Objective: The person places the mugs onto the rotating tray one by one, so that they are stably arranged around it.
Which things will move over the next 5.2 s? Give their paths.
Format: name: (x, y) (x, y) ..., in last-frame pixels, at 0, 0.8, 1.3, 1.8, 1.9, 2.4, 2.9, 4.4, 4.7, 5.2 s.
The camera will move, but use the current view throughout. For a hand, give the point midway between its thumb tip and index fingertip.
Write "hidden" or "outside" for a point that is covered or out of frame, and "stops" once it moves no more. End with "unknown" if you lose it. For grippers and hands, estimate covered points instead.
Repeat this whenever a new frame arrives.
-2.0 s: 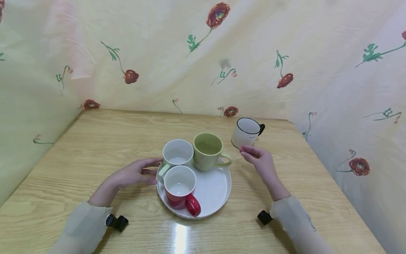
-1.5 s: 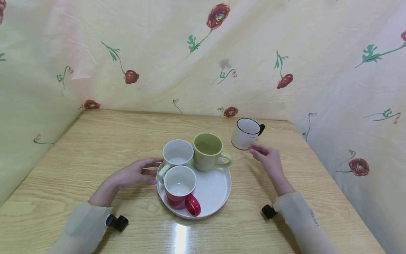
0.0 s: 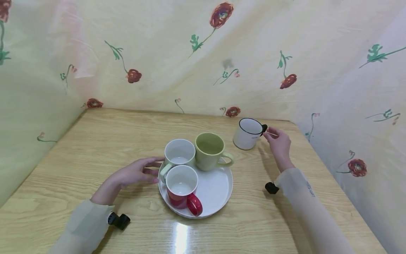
white enamel mug with black rim and handle: (248, 133) (248, 134) (247, 136) (245, 137) (245, 137) (245, 137) (245, 137) (248, 144) (250, 146) (252, 151)
right hand: (273, 130) (272, 128) (272, 132) (268, 138) (268, 138) (268, 138) (268, 139) (274, 144) (276, 147) (280, 153)

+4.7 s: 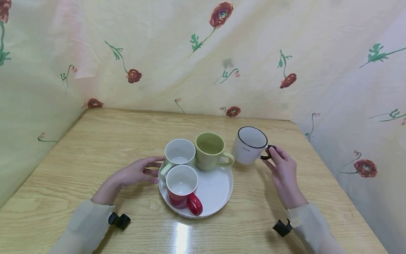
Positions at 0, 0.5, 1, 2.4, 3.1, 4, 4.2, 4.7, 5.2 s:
white enamel mug with black rim and handle: (250, 145) (252, 150) (255, 155) (245, 166) (227, 168) (219, 171) (219, 171) stops
right hand: (277, 147) (280, 153) (284, 158) (279, 169) (258, 169) (249, 172) (247, 172) (246, 172) (245, 174)

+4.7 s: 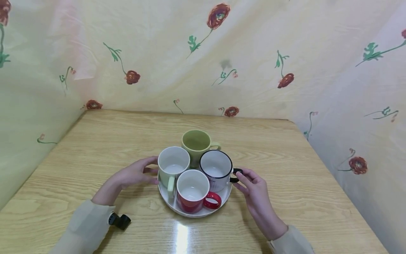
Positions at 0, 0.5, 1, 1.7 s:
right hand: (244, 172) (243, 174) (237, 180) (232, 189)

